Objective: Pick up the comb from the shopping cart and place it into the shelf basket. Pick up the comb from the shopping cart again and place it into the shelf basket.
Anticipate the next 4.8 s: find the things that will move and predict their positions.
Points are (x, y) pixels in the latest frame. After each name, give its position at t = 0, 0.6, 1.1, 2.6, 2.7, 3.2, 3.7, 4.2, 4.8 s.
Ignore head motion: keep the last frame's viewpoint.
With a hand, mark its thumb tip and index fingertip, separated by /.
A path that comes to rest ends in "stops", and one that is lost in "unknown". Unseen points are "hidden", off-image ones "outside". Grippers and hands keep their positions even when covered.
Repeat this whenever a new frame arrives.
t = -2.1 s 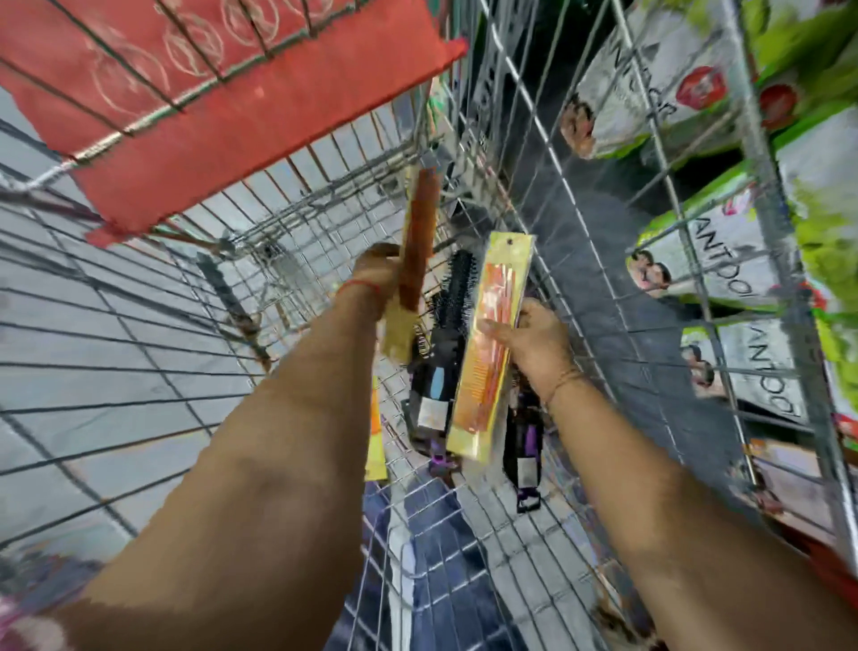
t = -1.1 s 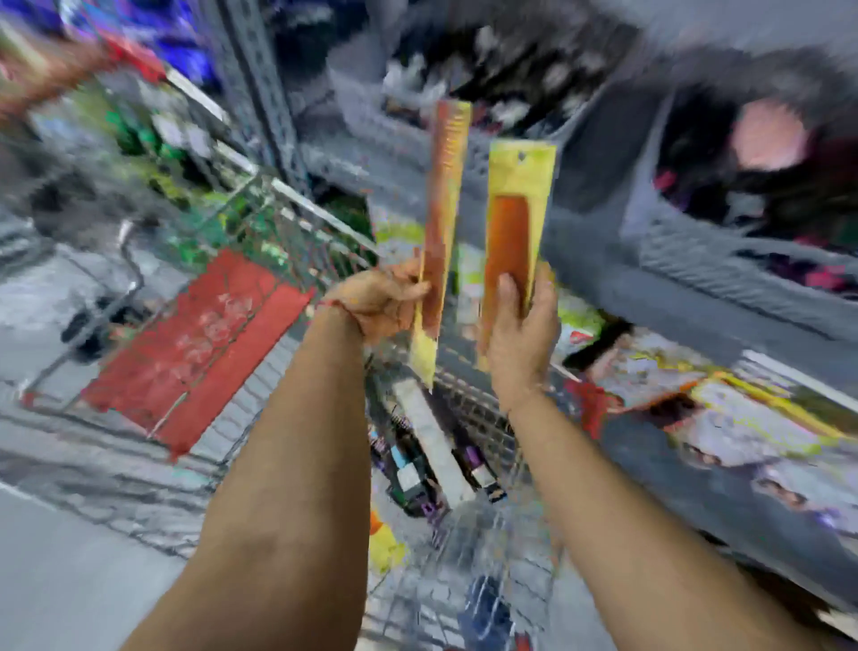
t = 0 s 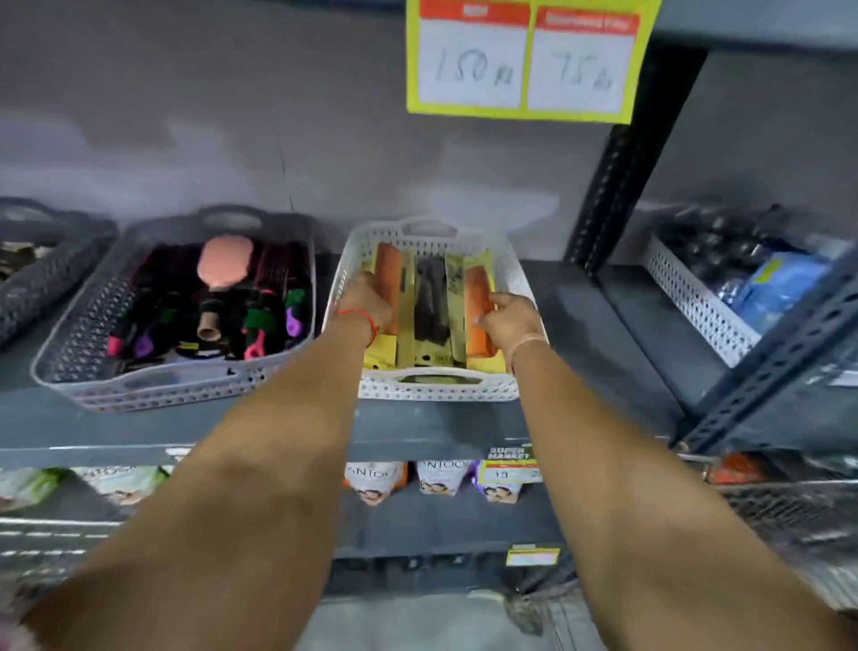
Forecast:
orange comb in yellow pack: (386, 302) (379, 314) (101, 408) stops
orange comb in yellow pack: (480, 309) (476, 309) hidden hidden hidden hidden hidden hidden (373, 352)
orange comb in yellow pack: outside outside outside outside outside outside outside outside (12, 367)
orange comb in yellow pack: outside outside outside (38, 645) (43, 645) outside outside outside (166, 327)
left hand: (385, 304)/(378, 292) (382, 286)/(369, 269) outside outside outside outside outside outside (67, 295)/(7, 318)
right hand: (469, 320)/(479, 302) (472, 285)/(496, 263) outside outside outside outside outside outside (217, 320)/(245, 295)

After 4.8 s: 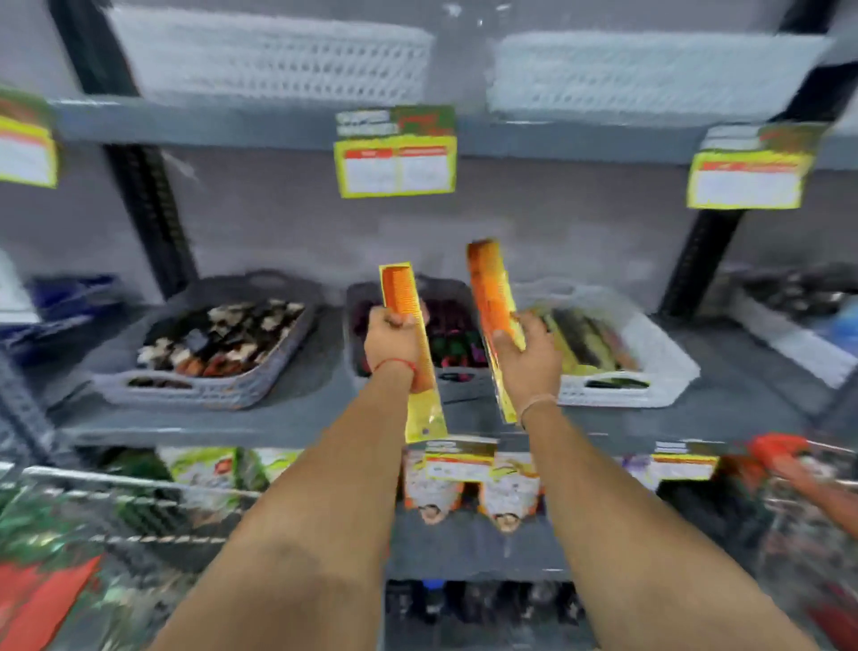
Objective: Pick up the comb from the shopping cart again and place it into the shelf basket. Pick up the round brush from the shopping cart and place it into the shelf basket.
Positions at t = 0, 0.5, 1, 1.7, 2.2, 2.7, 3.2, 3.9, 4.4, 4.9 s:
orange comb in yellow pack: (413, 352) (552, 321) (546, 347) stops
orange comb in yellow pack: (496, 329) (638, 328) (621, 341) stops
black and blue round brush: outside outside outside outside outside outside outside outside (204, 615) (349, 275)
black and purple round brush: (298, 626) (298, 626) (298, 626) (298, 626) (298, 626) (329, 640) (288, 618) (279, 648) (300, 557) (456, 281)
left hand: (407, 318)/(398, 326) (546, 312)/(548, 302) (550, 344)/(545, 341) (442, 294)/(428, 312) (132, 569)/(142, 591) (169, 644)/outside outside outside (222, 638)/(220, 615) (362, 321)/(374, 286)
right hand: (501, 331)/(509, 318) (644, 328)/(639, 315) (621, 350)/(613, 336) (467, 297)/(472, 297) (206, 518)/(232, 528) outside/(310, 603) (285, 634)/(281, 611) outside/(289, 639) (271, 589)/(286, 562) (421, 314)/(448, 303)

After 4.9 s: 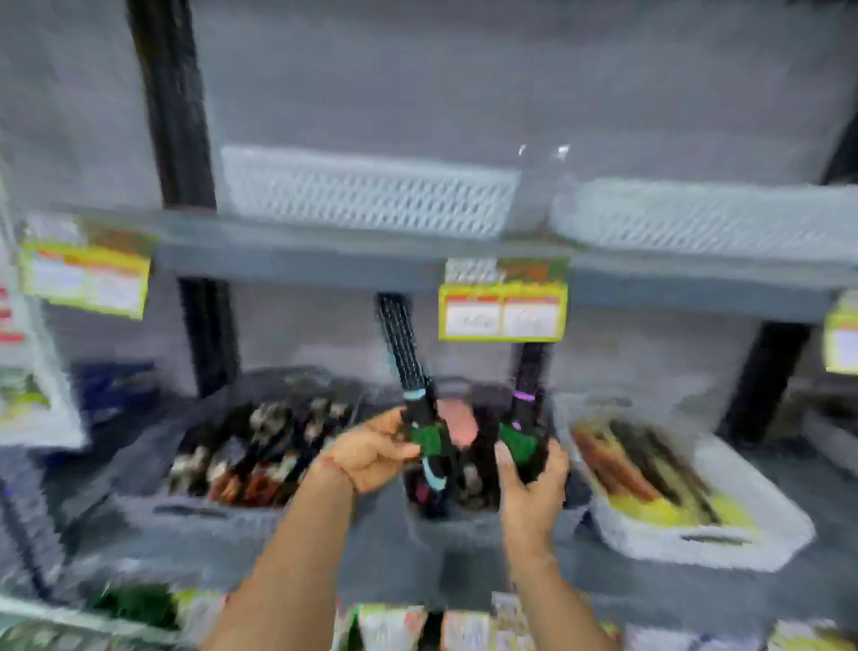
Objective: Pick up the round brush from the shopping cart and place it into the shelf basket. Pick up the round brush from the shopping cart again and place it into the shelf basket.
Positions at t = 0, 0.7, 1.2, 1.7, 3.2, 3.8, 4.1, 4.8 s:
black and blue round brush: (416, 396) (464, 440) (444, 455) (449, 460) hidden hidden hidden (452, 495)
black and purple round brush: (524, 403) (523, 452) (499, 445) (489, 465) hidden hidden hidden (483, 480)
black and purple round brush: hidden hidden hidden hidden outside outside (272, 647) (451, 423)
black and purple round brush: hidden hidden hidden hidden outside outside (329, 527) (541, 426)
left hand: (441, 463)/(455, 424) (456, 474)/(451, 467) (433, 466)/(409, 465) (443, 482)/(422, 461) outside outside unknown
right hand: (498, 450)/(526, 438) (534, 464)/(536, 473) (503, 464)/(508, 467) (489, 483)/(505, 470) outside outside (322, 593)/(334, 560) (540, 442)/(541, 433)

